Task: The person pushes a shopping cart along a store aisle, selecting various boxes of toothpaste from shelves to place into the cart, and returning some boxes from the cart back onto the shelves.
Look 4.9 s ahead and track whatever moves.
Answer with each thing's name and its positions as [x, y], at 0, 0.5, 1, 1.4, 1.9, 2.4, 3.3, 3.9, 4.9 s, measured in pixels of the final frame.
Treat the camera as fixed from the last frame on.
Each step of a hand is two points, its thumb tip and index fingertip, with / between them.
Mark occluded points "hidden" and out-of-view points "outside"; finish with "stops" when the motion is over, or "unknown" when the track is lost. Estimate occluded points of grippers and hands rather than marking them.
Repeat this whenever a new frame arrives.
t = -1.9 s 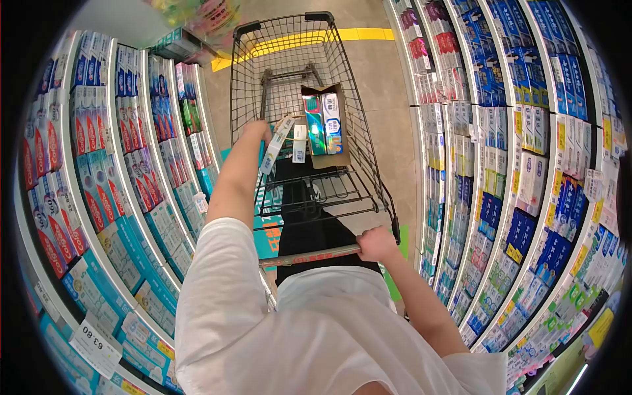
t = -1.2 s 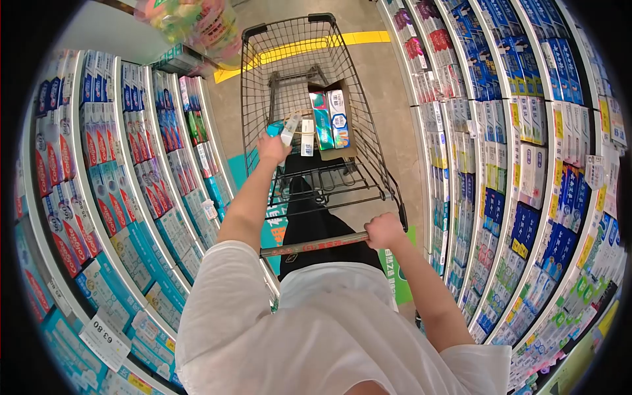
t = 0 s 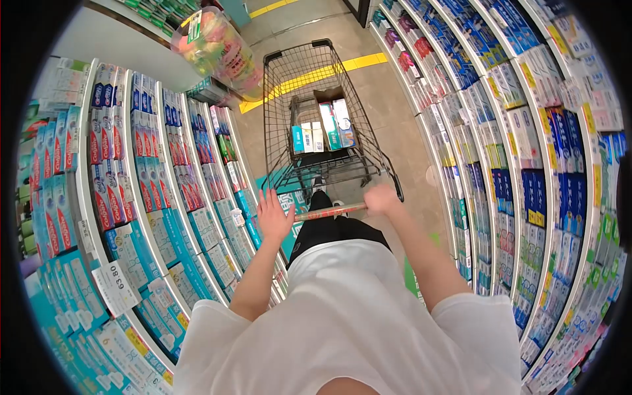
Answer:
black wire shopping cart: [316, 128] [322, 160] [336, 206] [361, 244] [382, 257] [410, 260] [429, 279] [424, 275] [424, 313]
green and silver toothpaste box: hidden hidden hidden [607, 229] [607, 229] [605, 236] [477, 226] [425, 229] [406, 183]
left hand: [291, 206]/[272, 192] [307, 235]/[288, 219] unknown
right hand: [371, 211]/[374, 205] [379, 230]/[382, 224] [385, 266]/[387, 260] [391, 299]/[398, 285] [439, 299]/[440, 294] [588, 309]/[595, 314] [500, 309]/[505, 296] [435, 268]/[445, 261] [442, 323]/[443, 317]

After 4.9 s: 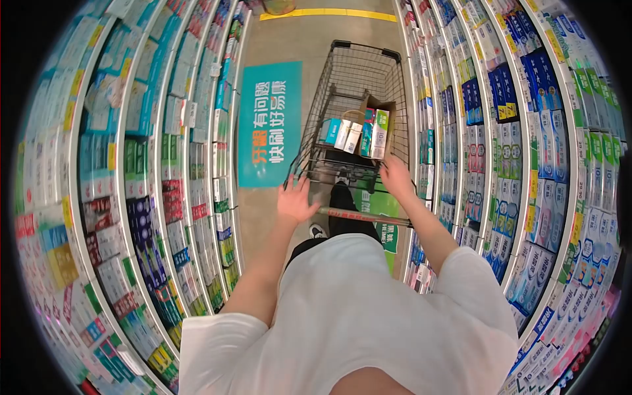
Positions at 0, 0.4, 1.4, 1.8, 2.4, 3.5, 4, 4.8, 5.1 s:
black wire shopping cart: [355, 126] [341, 173] [324, 260] [325, 290] [312, 310] [298, 318] [299, 311] [318, 311] [326, 305]
pale green and white toothpaste box: hidden hidden [137, 333] [137, 333] [137, 333] [139, 333] [139, 339] [327, 304] [334, 284]
left hand: [316, 203]/[306, 179] [317, 231]/[303, 218] [303, 301]/[293, 294] [310, 325]/[300, 319] [306, 346]/[301, 337] [151, 352]/[141, 350] [157, 356]/[145, 359] [333, 320]/[319, 311] [341, 298]/[327, 290]
right hand: [382, 168]/[384, 161] [375, 247]/[381, 243] [356, 304]/[362, 296] [358, 321]/[366, 315] [356, 335]/[363, 329] [325, 356]/[331, 353] [326, 353]/[333, 351] [329, 360]/[334, 357] [332, 358]/[336, 355]

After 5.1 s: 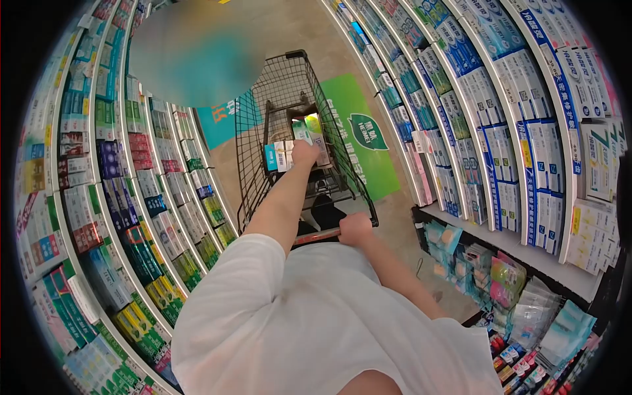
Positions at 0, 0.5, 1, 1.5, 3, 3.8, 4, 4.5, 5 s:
black wire shopping cart: [294, 143] [293, 139] [289, 147] [291, 144] [272, 18] outside outside outside outside
pale green and white toothpaste box: [302, 134] [287, 18] stops
left hand: [317, 144]/[298, 144] [297, 179]/[287, 174] [279, 239]/[261, 219] [281, 238]/[265, 220] [256, 89]/[246, 80] [247, 24]/[240, 20] [249, 15]/[242, 13] outside outside
right hand: [344, 234]/[349, 232] [347, 227]/[351, 223] [348, 237]/[351, 230] [351, 237]/[353, 230] [329, 74]/[331, 74] [309, 18]/[312, 16] outside outside outside

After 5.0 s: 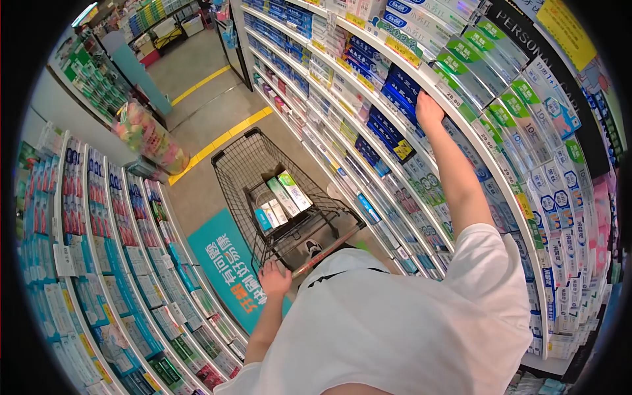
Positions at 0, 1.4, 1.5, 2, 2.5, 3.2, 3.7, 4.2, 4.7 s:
black wire shopping cart: [276, 196] [267, 198] [267, 199] [271, 200] [269, 200] [268, 207] [269, 232] [269, 252] [273, 250]
dark blue toothpaste box: [405, 83] [295, 183] [296, 187] [299, 189] [299, 191] [300, 199] stops
left hand: [287, 270]/[272, 260] [298, 268]/[282, 260] [300, 269]/[283, 261] [302, 272]/[285, 262] [300, 270]/[284, 262] [293, 276]/[277, 267] [306, 316]/[306, 313] outside outside
right hand: [424, 98]/[428, 81] [293, 198]/[288, 187] [296, 202]/[292, 196] [299, 204]/[300, 200] [301, 207]/[304, 203] [338, 238]/[337, 232] [344, 269]/[347, 261] [344, 283]/[346, 275] [344, 285]/[346, 277]

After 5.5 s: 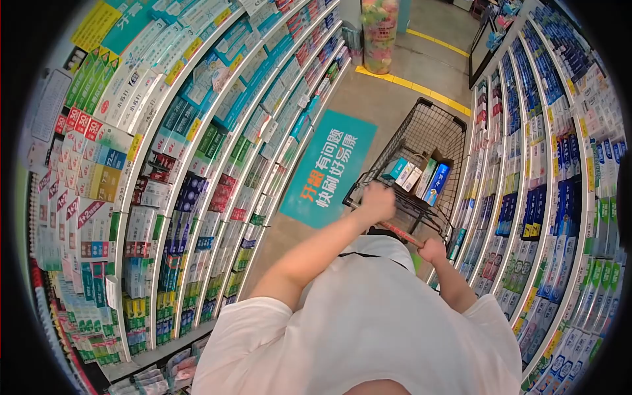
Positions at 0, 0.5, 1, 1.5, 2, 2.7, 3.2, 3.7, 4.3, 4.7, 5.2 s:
black wire shopping cart: [417, 168] [418, 164] [422, 155] [413, 149] [396, 143] [370, 145] [365, 140] [378, 117] [392, 84] [394, 68] [397, 46]
left hand: [392, 209]/[385, 198] [373, 217]/[360, 205] [383, 214]/[360, 206] [367, 206]/[348, 204] [357, 207]/[339, 208] [340, 213]/[322, 211] [325, 203]/[310, 199] [338, 173]/[323, 169] [350, 127]/[339, 127] [348, 105]/[339, 105] [357, 66]/[349, 66]
right hand: [420, 250]/[426, 249] [426, 248]/[430, 247] [430, 242]/[434, 241] [424, 231]/[426, 229] [414, 225]/[418, 224] [398, 230]/[404, 228] [382, 227]/[390, 227] [392, 198]/[399, 199] [404, 146]/[409, 147] [400, 120]/[405, 123] [398, 90]/[402, 94]

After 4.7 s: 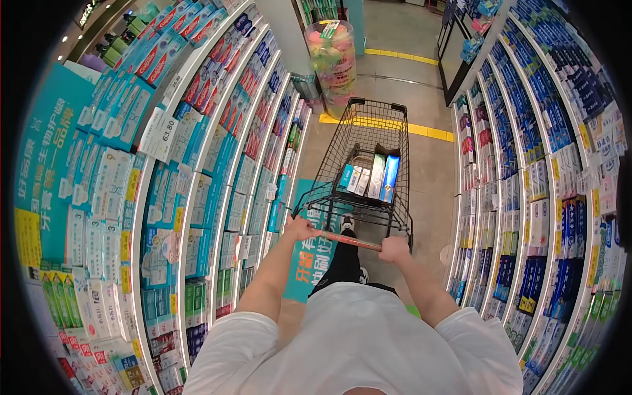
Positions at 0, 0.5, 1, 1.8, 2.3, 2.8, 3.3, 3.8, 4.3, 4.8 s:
black wire shopping cart: [365, 168] [365, 127] [366, 99] [375, 72] [376, 67] [381, 67] [385, 67] [385, 70] [382, 67] [375, 76]
red and white toothpaste box: hidden [223, 49] [223, 49] [228, 42] [230, 42] [322, 66] [390, 88] [392, 94] [389, 106] [389, 106]
left hand: [319, 236]/[310, 229] [319, 178]/[310, 174] [326, 137]/[318, 131] [233, 42]/[223, 45] [233, 45]/[224, 42] [326, 59]/[314, 56] [395, 80]/[385, 80] [393, 86]/[387, 84] [349, 85]/[342, 80] [345, 104]/[339, 96]
right hand: [382, 253]/[389, 251] [375, 205]/[381, 204] [376, 167]/[384, 168] [382, 122]/[388, 124] [386, 113]/[393, 115] [389, 115]/[394, 118] [384, 111]/[390, 114] [385, 113]/[390, 117] [383, 117]/[388, 120] [384, 134]/[390, 137]

